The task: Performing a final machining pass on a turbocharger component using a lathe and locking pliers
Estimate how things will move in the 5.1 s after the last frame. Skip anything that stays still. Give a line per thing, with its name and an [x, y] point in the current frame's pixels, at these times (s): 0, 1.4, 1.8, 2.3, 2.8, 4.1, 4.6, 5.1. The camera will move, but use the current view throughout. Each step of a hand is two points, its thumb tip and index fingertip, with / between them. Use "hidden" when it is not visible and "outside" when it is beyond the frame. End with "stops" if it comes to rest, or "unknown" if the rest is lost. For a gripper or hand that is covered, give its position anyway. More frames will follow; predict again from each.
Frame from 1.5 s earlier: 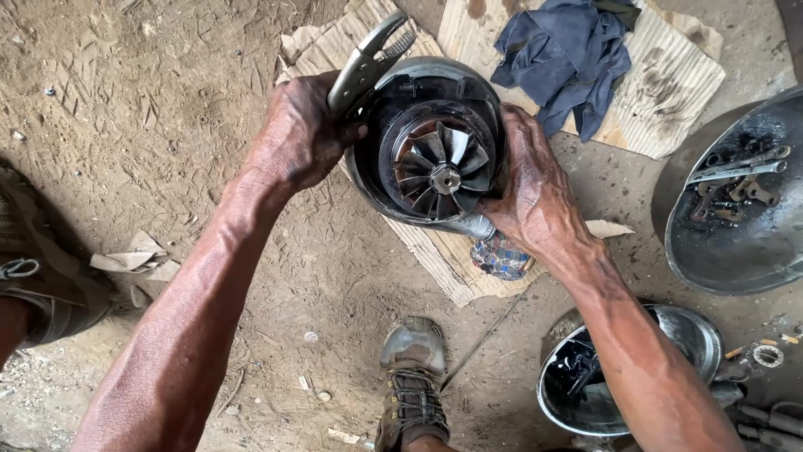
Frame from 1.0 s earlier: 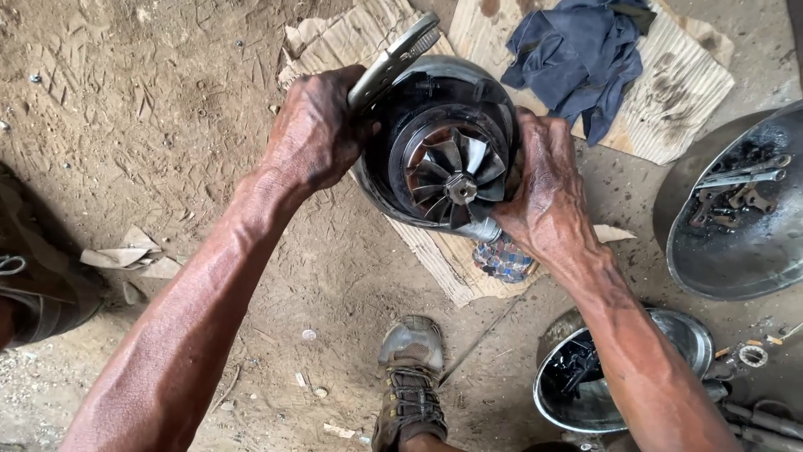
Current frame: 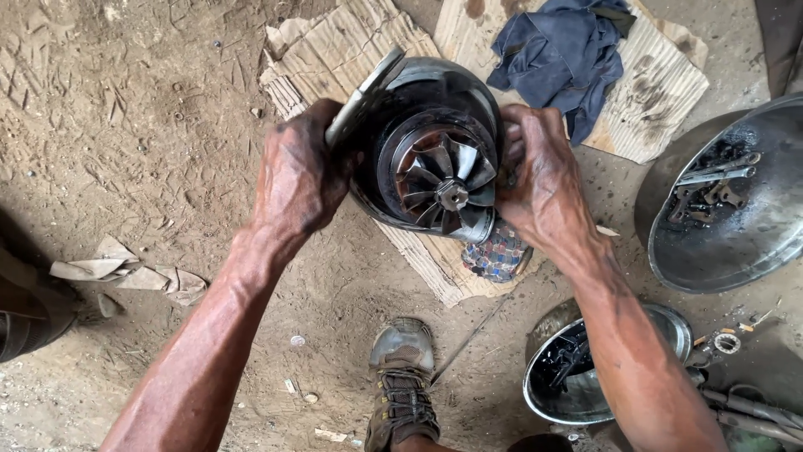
turbocharger with turbine wheel: [427, 148] [419, 170] [417, 180] [411, 181] [411, 181] [411, 181] [411, 181] [414, 171]
silver locking pliers: [348, 116] [321, 198] [331, 223] [420, 333] [430, 332] [437, 307] [438, 302] [444, 299]
left hand: [361, 156]/[351, 131] [383, 194]/[350, 181] [390, 216]/[363, 201] [419, 310]/[442, 316] [422, 313]/[448, 311] [424, 264]/[468, 263] [425, 271]/[472, 269] [429, 261]/[475, 263]
right hand: [514, 197]/[503, 105] [498, 148]/[523, 115] [465, 204]/[504, 169] [456, 317]/[472, 300] [456, 358]/[478, 344] [453, 318]/[465, 328] [505, 183]/[502, 125] [463, 198]/[492, 112]

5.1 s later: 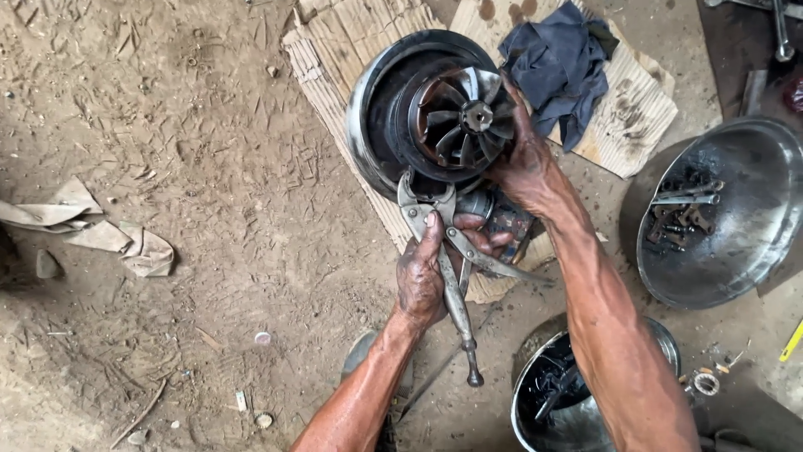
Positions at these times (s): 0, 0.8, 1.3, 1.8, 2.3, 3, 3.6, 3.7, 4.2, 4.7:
silver locking pliers: [445, 261] [447, 257] [447, 263] [449, 268] [457, 274] [455, 284] [452, 279] [453, 276] [451, 277] [460, 278]
left hand: [433, 217]/[480, 223] [436, 213]/[478, 221] [451, 205]/[479, 223] [457, 209]/[483, 225] [459, 213]/[489, 230] [453, 219]/[487, 239] [450, 215]/[486, 236] [449, 216]/[486, 237] stops
right hand: [469, 163]/[505, 72] [471, 167]/[509, 81] [469, 171]/[501, 78] [468, 171]/[499, 77] [468, 166]/[504, 69] [463, 164]/[511, 78] [496, 179]/[507, 114] [513, 133]/[511, 81] outside/[446, 32] outside/[447, 8]

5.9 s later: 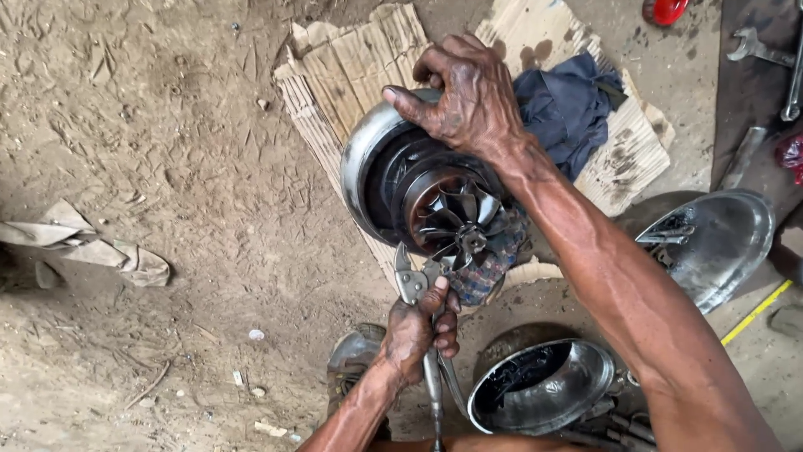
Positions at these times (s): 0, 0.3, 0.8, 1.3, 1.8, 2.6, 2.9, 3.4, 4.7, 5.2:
silver locking pliers: [428, 329] [428, 331] [425, 329] [426, 327] [418, 322] [419, 326] [442, 336] [464, 305] [437, 279] [436, 276]
left hand: [443, 280]/[454, 309] [437, 276]/[451, 308] [439, 277]/[449, 311] [439, 279]/[450, 311] [426, 268]/[444, 303] [427, 295]/[436, 309] [452, 353]/[445, 311] [456, 344]/[449, 318] [391, 305]/[387, 296] [422, 131]/[433, 92]
right hand: [388, 99]/[424, 87] [426, 79]/[441, 80] [431, 122]/[435, 93] [432, 128]/[439, 86] [430, 115]/[462, 91] [453, 339]/[465, 311] [426, 387]/[429, 344] [473, 328]/[465, 313] [447, 311]/[438, 290] [441, 310]/[431, 293]

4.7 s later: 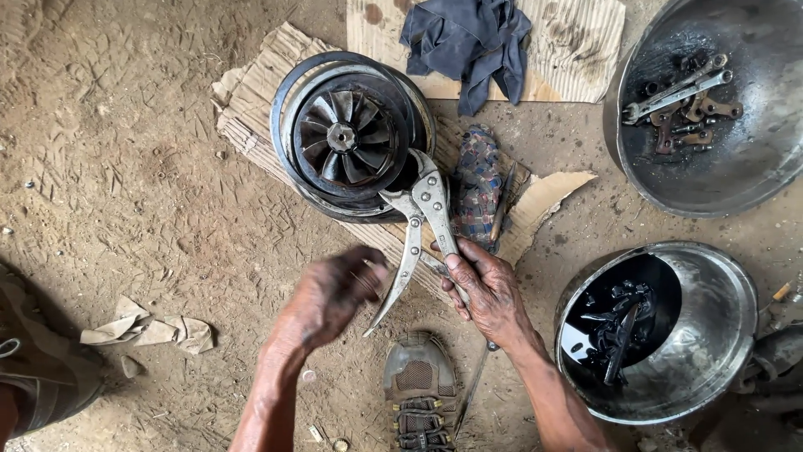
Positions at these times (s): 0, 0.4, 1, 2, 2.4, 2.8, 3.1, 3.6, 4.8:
silver locking pliers: [429, 232] [426, 230] [421, 228] [426, 219] [437, 217] [433, 224] [424, 237] [433, 231] [434, 229]
left hand: [382, 270]/[385, 269] [259, 56]/[294, 44] [305, 62]/[326, 54] [302, 52]/[330, 48] [323, 67]/[338, 50] [327, 75]/[338, 60] stops
right hand: [452, 260]/[439, 246] [445, 261]/[433, 252] [437, 264]/[424, 251] [432, 237]/[379, 252] [447, 273]/[388, 248] [442, 289]/[385, 254] [426, 304]/[369, 264] [439, 293]/[391, 244] [441, 279]/[400, 241]

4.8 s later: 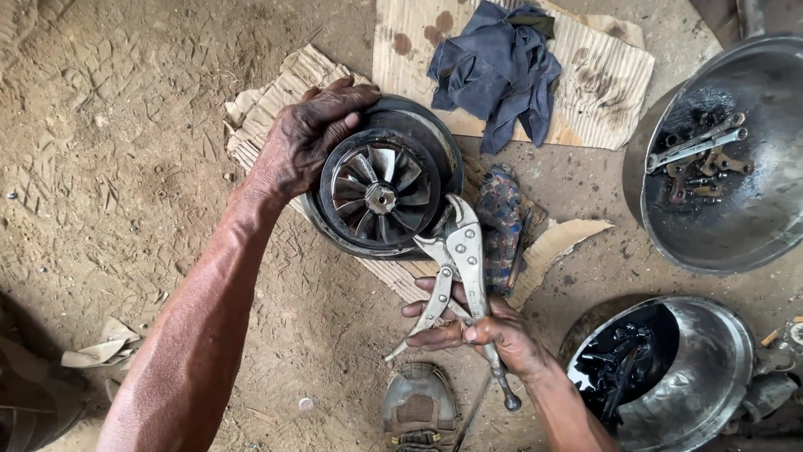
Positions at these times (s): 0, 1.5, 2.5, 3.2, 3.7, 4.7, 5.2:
silver locking pliers: [462, 279] [460, 281] [462, 285] [460, 292] [465, 294] [474, 310] [480, 311]
left hand: [356, 116]/[376, 95] [350, 109]/[372, 94] [350, 112]/[370, 96] [421, 292]/[445, 308] [436, 247]/[503, 266] [453, 251]/[505, 270] [453, 245]/[499, 266]
right hand: [471, 336]/[423, 285] [467, 320]/[418, 316] [469, 306]/[428, 326] [469, 309]/[434, 298] [473, 296]/[441, 317] [464, 296]/[453, 318] outside/[566, 440]

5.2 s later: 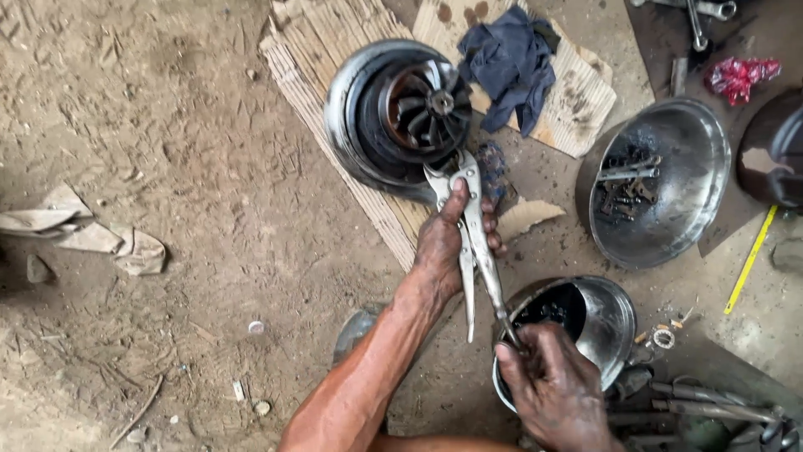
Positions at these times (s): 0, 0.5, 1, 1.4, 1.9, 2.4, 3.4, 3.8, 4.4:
silver locking pliers: [470, 236] [478, 243] [476, 230] [475, 241] [464, 243] [454, 241] [434, 238] [407, 237] [399, 236]
left hand: [459, 180]/[490, 207] [454, 183]/[496, 211] [449, 175]/[495, 199] [449, 183]/[486, 207] [443, 176]/[480, 205] [443, 175]/[478, 211] [434, 181]/[461, 221] [418, 181]/[437, 227] [416, 183]/[432, 229]
right hand: [502, 350]/[520, 345] [540, 340]/[526, 360] [509, 347]/[525, 286] [497, 354]/[516, 347] [474, 374]/[490, 357] [466, 139]/[478, 117] [472, 137]/[467, 124] [480, 156]/[472, 140] [451, 156]/[470, 143]

